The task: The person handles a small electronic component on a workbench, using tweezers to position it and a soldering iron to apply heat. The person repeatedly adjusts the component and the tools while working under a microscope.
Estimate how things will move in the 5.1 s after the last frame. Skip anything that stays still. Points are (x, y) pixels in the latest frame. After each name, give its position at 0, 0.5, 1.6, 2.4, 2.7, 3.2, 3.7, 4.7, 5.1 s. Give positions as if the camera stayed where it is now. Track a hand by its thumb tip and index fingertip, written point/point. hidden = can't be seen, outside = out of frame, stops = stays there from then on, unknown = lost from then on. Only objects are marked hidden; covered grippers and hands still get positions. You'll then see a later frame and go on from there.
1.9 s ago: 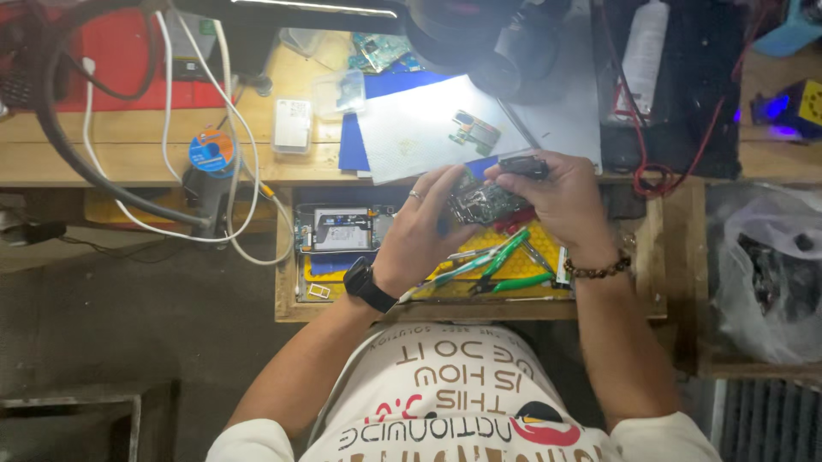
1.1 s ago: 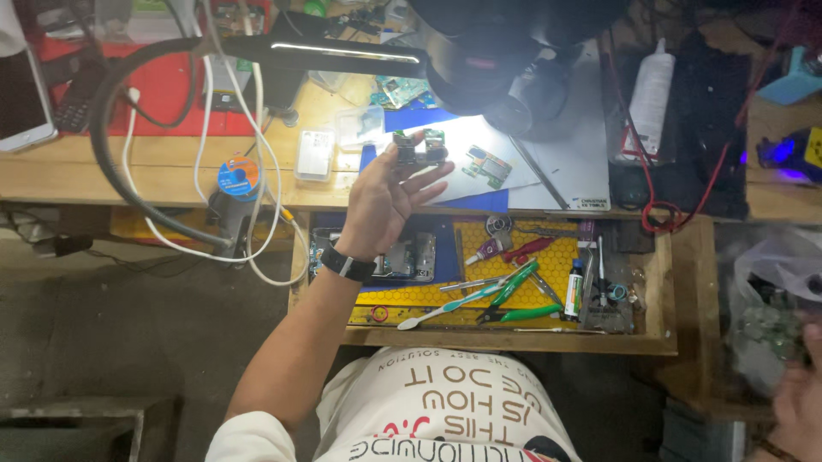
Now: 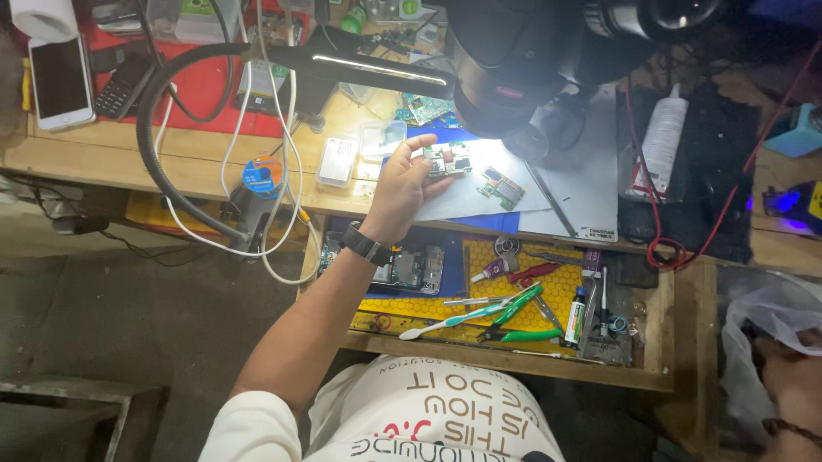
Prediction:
green phone motherboard with metal shields: (446, 159) (450, 152) (463, 148) (465, 149) (466, 152) (461, 144) (461, 141) (470, 148) (471, 149)
small green notched circuit board: (502, 189) (502, 189) (517, 172) (512, 164) (507, 161) (499, 144) (499, 147) (522, 149) (525, 151)
left hand: (430, 161)/(436, 139) (437, 149)/(442, 136) (464, 173)/(455, 143) (470, 178)/(453, 154) (475, 182)/(452, 162) (469, 170)/(452, 154) (469, 169)/(455, 151) (475, 174)/(465, 152) (475, 176)/(463, 155)

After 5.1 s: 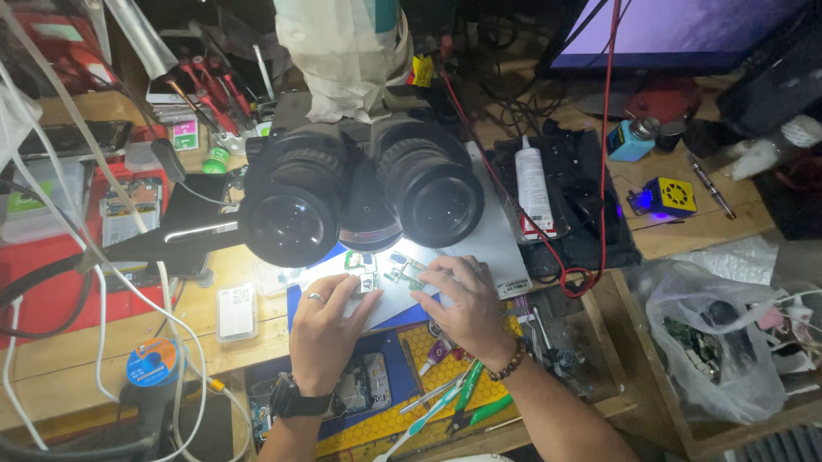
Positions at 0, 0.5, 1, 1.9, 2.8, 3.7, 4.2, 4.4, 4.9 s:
green phone motherboard with metal shields: (362, 271) (360, 271) (358, 271) (347, 272) (349, 271) (374, 310) (379, 312) (397, 302) (418, 288)
small green notched circuit board: (407, 272) (405, 271) (405, 274) (403, 272) (404, 274) (387, 300) (386, 313) (400, 304) (425, 291)
left hand: (375, 295)/(356, 279) (374, 295)/(355, 280) (374, 299)/(356, 290) (343, 299)/(328, 260) (342, 297)/(327, 265) (388, 332)/(368, 301) (381, 346)/(365, 315) (386, 354)/(374, 317) (384, 359)/(383, 348)
right hand: (414, 296)/(421, 275) (413, 296)/(419, 275) (416, 296)/(420, 278) (413, 295)/(417, 278) (413, 295)/(418, 278) (400, 320)/(403, 300) (394, 351)/(393, 321) (406, 320)/(408, 304) (435, 302)/(430, 294)

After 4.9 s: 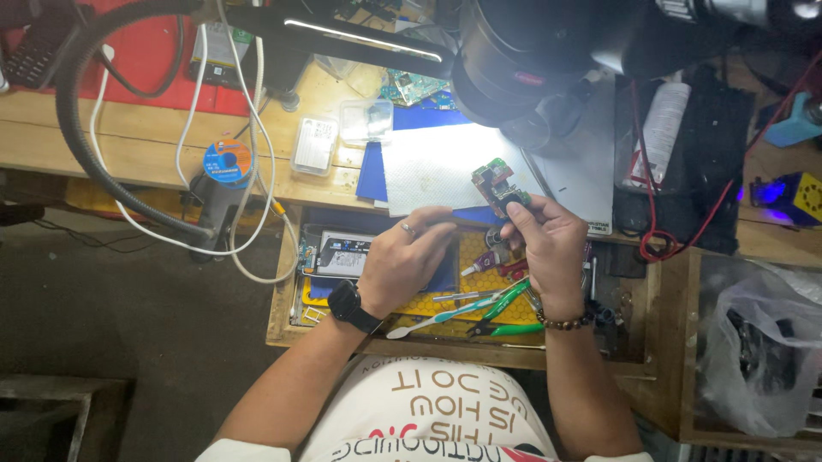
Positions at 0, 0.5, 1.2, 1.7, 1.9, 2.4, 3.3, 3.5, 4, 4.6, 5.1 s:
green phone motherboard with metal shields: (498, 186) (594, 279) hidden hidden hidden hidden hidden hidden hidden hidden hidden
small green notched circuit board: (505, 193) (598, 282) hidden hidden hidden hidden hidden hidden hidden hidden hidden
clear plastic parts case: (366, 122) (366, 122) (366, 122) (366, 122) (366, 122) (366, 122) (367, 117) (359, 120) (350, 116) stops
left hand: (446, 239)/(451, 227) (440, 251)/(451, 240) (438, 247)/(447, 237) (441, 243)/(444, 235) (442, 244)/(444, 237) (449, 244)/(434, 247) (372, 141)/(362, 102) (360, 142)/(357, 106) (335, 130)/(341, 109) (412, 206)/(403, 184) (401, 203)/(402, 184)
right hand: (512, 206)/(508, 198) (599, 294)/(598, 279) (761, 345)/(769, 342) unknown

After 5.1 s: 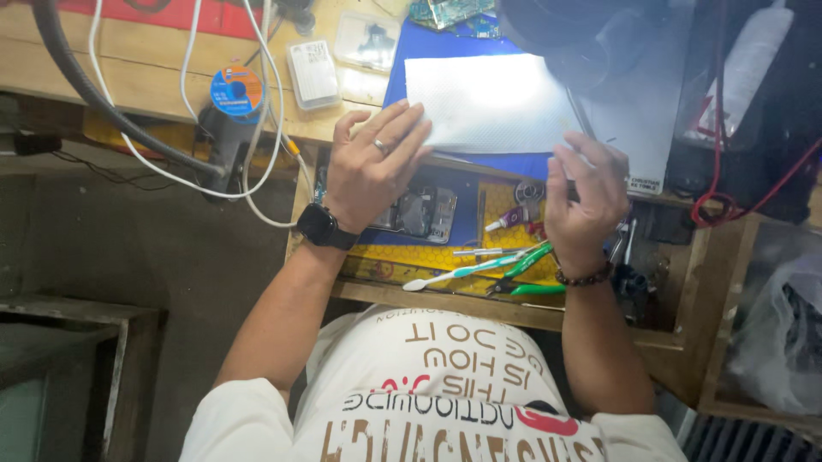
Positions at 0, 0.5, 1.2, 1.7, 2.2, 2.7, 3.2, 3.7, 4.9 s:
left hand: (423, 147)/(426, 125) (391, 157)/(394, 141) (434, 21)/outside outside outside (494, 21)/(487, 15) outside outside outside/(464, 8)
right hand: (554, 160)/(557, 150) (576, 150)/(579, 142) (538, 162)/(543, 160) (533, 164)/(539, 159) (532, 165)/(538, 161) (532, 165)/(538, 162) (532, 166)/(537, 162) (530, 167)/(536, 163) (526, 172)/(536, 169)

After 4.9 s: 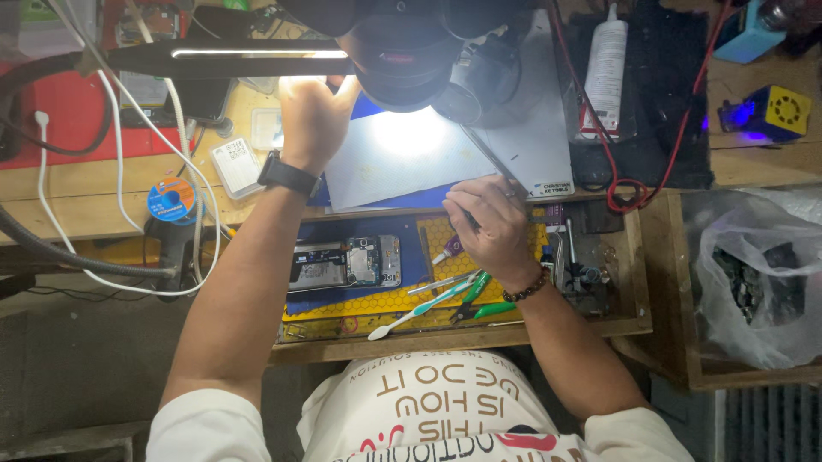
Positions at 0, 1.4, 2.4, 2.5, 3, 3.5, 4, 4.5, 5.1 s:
tiny narrow green board with black component: hidden (365, 148) (373, 148) (375, 145) (390, 144) stops
left hand: (364, 64)/(351, 82) (349, 145)/(348, 127) (362, 157)/(360, 146) (364, 153)/(362, 143) (375, 152)/(376, 144) stops

